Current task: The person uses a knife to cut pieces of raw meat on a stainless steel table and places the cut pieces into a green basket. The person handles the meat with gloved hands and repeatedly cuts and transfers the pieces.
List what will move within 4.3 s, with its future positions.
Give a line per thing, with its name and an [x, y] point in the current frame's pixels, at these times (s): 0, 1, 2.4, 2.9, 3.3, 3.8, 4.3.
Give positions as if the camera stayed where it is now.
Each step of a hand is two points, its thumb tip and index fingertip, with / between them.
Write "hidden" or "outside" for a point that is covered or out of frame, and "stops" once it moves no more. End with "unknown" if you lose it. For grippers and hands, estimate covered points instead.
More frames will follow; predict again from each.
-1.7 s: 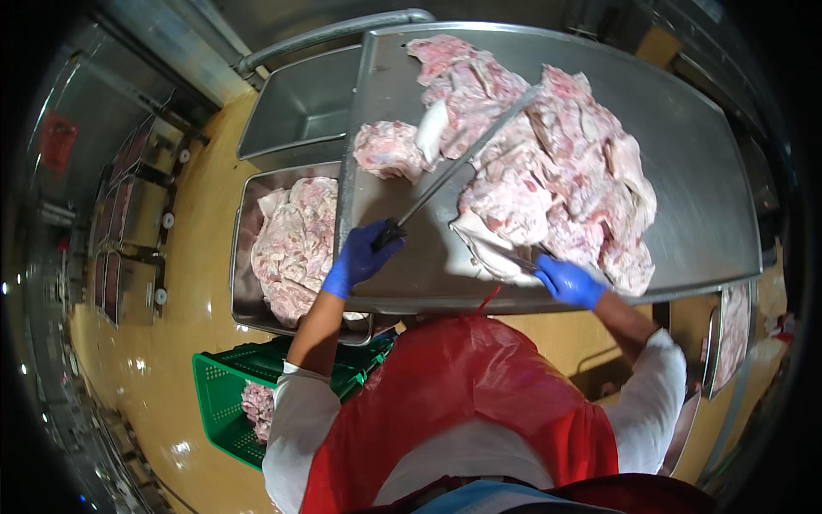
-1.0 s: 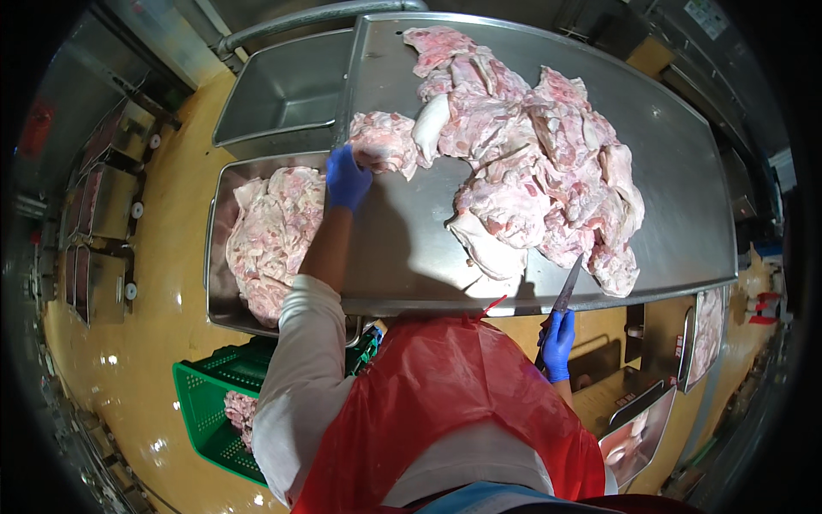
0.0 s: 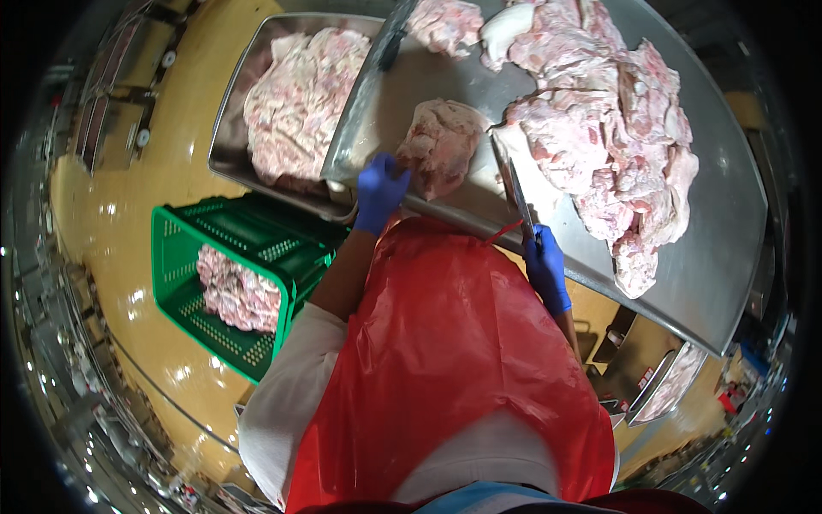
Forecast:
butcher knife: [523, 206] [469, 175] [475, 184] [463, 202] [395, 136] [450, 177] [435, 188]
meat trimming: hidden hidden hidden hidden hidden [395, 136] [168, 269]
left hand: [410, 166]/[397, 157] [421, 145]/[420, 134] [412, 167]/[406, 157] [383, 164]/[380, 158] [391, 146]/[388, 139] [388, 127]/[386, 120] [190, 276]/[189, 278]
right hand: [530, 236]/[531, 234] [493, 212]/[482, 177] [507, 212]/[490, 184] [490, 228]/[471, 196] [416, 162]/[407, 139] [466, 201]/[451, 178] [454, 202]/[439, 182]

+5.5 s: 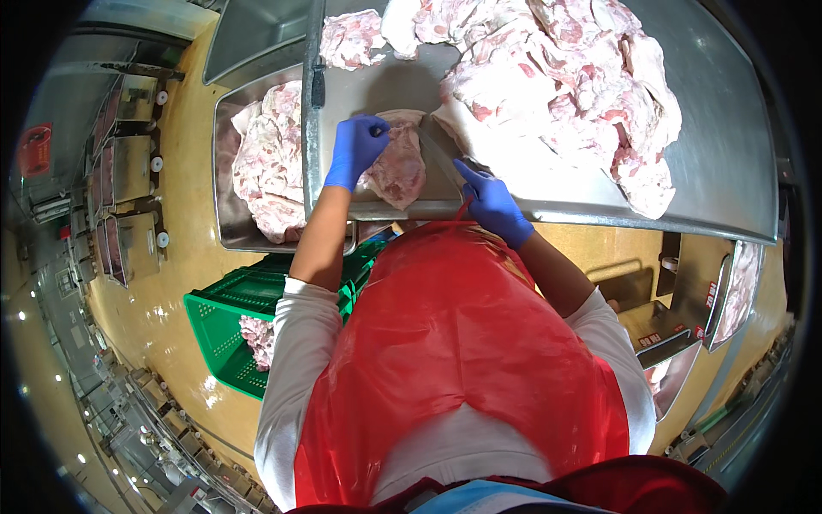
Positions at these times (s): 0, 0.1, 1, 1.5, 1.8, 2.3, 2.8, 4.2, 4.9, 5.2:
butcher knife: [452, 153] [432, 160] [381, 128] [451, 154] [469, 159] [483, 151] [528, 177] [407, 182] [412, 206] [446, 173]
small fatty meat slab: [396, 159] [393, 161] [386, 159] [386, 159] [397, 154] [246, 137] hidden hidden hidden hidden
small fatty meat slab: [352, 39] [352, 39] [352, 39] [352, 39] [352, 39] [352, 39] [356, 39] [387, 145] stops
meat trimming: hidden hidden hidden hidden hidden hidden hidden hidden [343, 183] [235, 324]
left hand: [385, 135]/[387, 127] [380, 136]/[381, 129] [310, 168]/[307, 158] [310, 203]/[298, 204] [401, 144]/[383, 138] [248, 113]/[236, 115] [372, 55]/[366, 35] [378, 175]/[369, 171] [350, 182]/[343, 176] [239, 318]/[233, 317]
right hand: [467, 184]/[456, 156] [458, 181]/[444, 153] [404, 145]/[388, 122] [474, 176]/[459, 152] [490, 185]/[483, 159] [501, 183]/[496, 154] [535, 223]/[539, 191] [441, 199]/[420, 175] [434, 210]/[412, 191] [479, 197]/[457, 172]

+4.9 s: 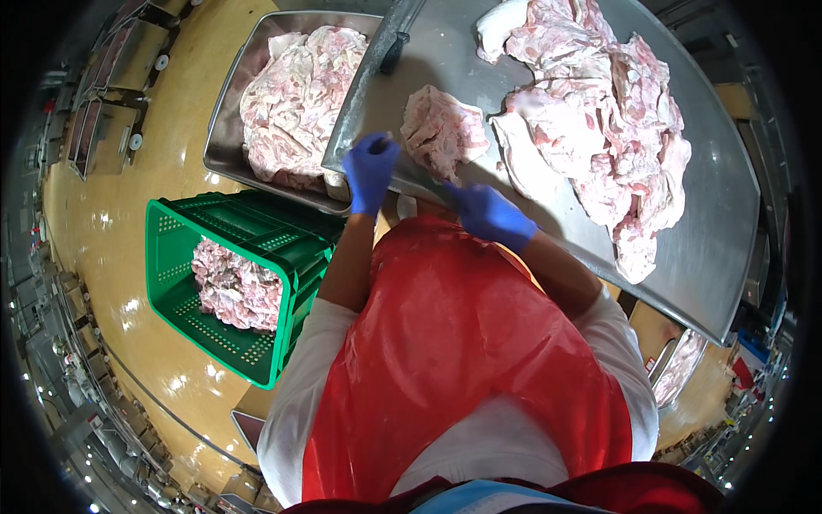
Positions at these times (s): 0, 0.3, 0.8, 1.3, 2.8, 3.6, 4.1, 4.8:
butcher knife: [441, 193] [488, 176] [475, 174] [442, 142] [415, 110] [486, 166] [466, 204] [430, 170]
small fatty meat slab: [443, 130] [443, 130] [445, 134] [440, 136] [439, 138] [442, 140] [425, 145] [419, 144]
meat trimming: [381, 143] [202, 247] hidden hidden hidden hidden hidden hidden
left hand: [390, 144]/[383, 136] [209, 241]/[202, 239] [416, 121]/[401, 120] [405, 132]/[397, 129] [406, 112]/[404, 113] [199, 236]/[188, 239] [414, 133]/[408, 127] [398, 125]/[394, 121]
right hand: [461, 205]/[445, 178] [508, 210]/[499, 179] [494, 210]/[487, 174] [462, 169]/[453, 143] [444, 136]/[427, 119] [512, 200]/[495, 174] [494, 227]/[483, 205] [451, 185]/[435, 164]

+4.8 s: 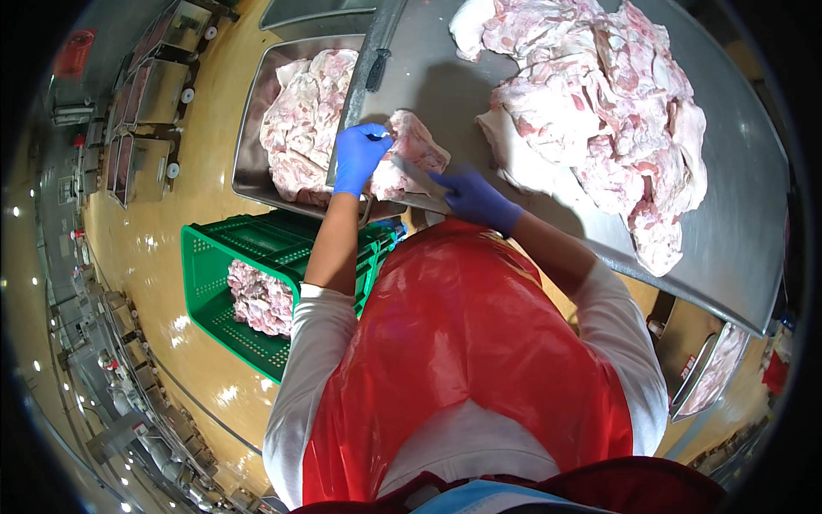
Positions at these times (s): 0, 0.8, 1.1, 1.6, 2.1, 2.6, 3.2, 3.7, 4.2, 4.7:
butcher knife: [423, 177] [435, 173] [449, 142] [445, 174] [455, 166] [434, 179] [467, 193] [448, 187] [421, 187] [395, 182]
left hand: [388, 139]/[384, 135] [229, 264]/[214, 267] [369, 185]/[357, 174] [391, 171]/[384, 161] [401, 158]/[395, 150] [395, 164]/[386, 162] [388, 176]/[389, 163] [394, 167]/[392, 163] [384, 170]/[383, 173] [363, 186]/[367, 187]
right hand: [446, 190]/[428, 171] [458, 187]/[441, 164] [475, 167]/[463, 142] [478, 201]/[461, 175] [481, 193]/[466, 167] [463, 196]/[446, 175] [499, 209]/[478, 187] [474, 206]/[458, 180] [443, 205]/[429, 186] [433, 202]/[411, 181]

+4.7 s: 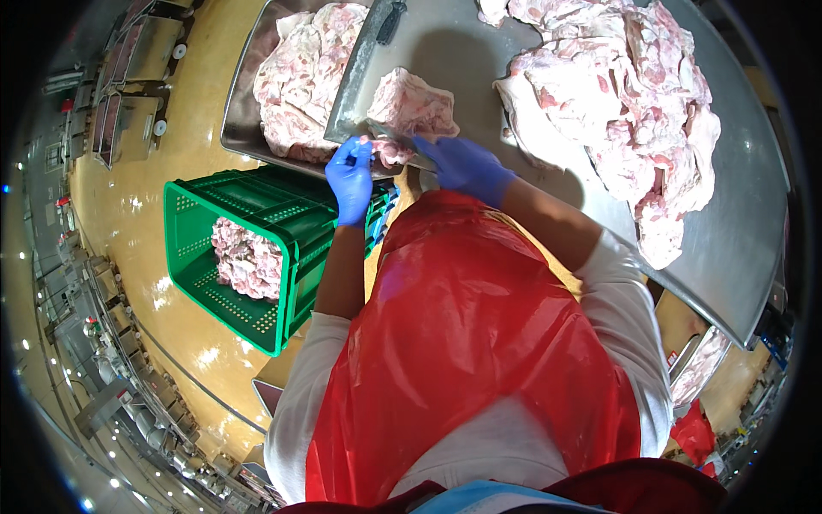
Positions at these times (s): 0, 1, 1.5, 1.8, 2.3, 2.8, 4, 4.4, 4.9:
butcher knife: [402, 140] [396, 145] [441, 156] [415, 153] [373, 149] [486, 139] [558, 177] [584, 226] [601, 186]
meat trimming: [387, 152] [399, 165] [393, 175] [386, 173] [384, 179] [197, 274] hidden hidden hidden
left hand: [366, 142]/[371, 144] [395, 158]/[393, 155] [392, 181]/[389, 181] [382, 179]/[381, 179] [377, 176]/[376, 171] [212, 271]/[202, 280] [382, 61]/[375, 56] [511, 40]/[503, 41] [502, 142]/[497, 134]
right hand: [442, 165]/[420, 141] [438, 172]/[414, 146] [484, 180]/[455, 150] [454, 171]/[430, 153] [412, 166]/[389, 150] [524, 166]/[506, 138] [554, 216]/[567, 190] [571, 262]/[589, 244] [594, 222]/[610, 199]

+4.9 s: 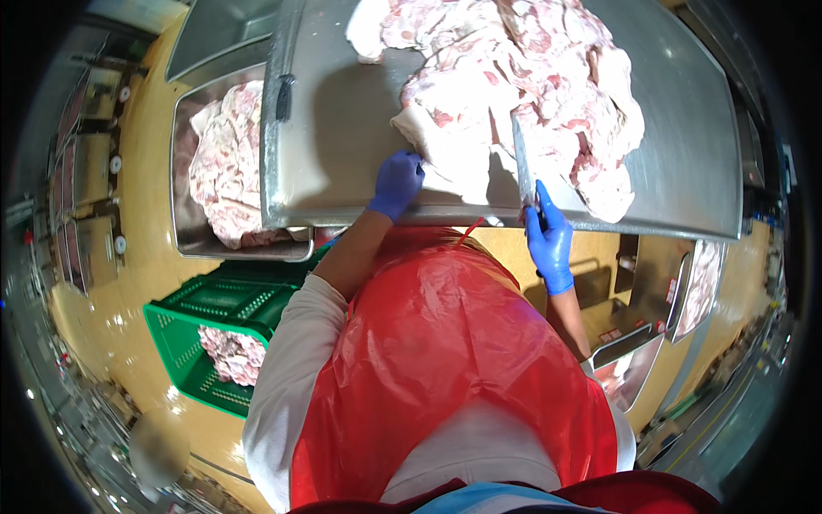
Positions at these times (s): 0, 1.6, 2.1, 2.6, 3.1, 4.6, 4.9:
butcher knife: [525, 176] [544, 176] [505, 144] [464, 157] [453, 140] [324, 174] [365, 160]
large fatty meat slab: [452, 122] [463, 115] [382, 156] [345, 134] [333, 130] [332, 147] [330, 149]
left hand: [422, 169]/[415, 164] [471, 164]/[465, 145] [351, 149]/[358, 148] [279, 159]/[282, 156] [368, 144]/[356, 130] [386, 213]/[384, 195] [307, 174]/[294, 164]
right hand: [530, 212]/[539, 184] [536, 209]/[552, 186] [507, 179]/[517, 150] [477, 189]/[477, 157] [470, 172]/[467, 145] [369, 182]/[337, 163] [391, 170]/[369, 150]

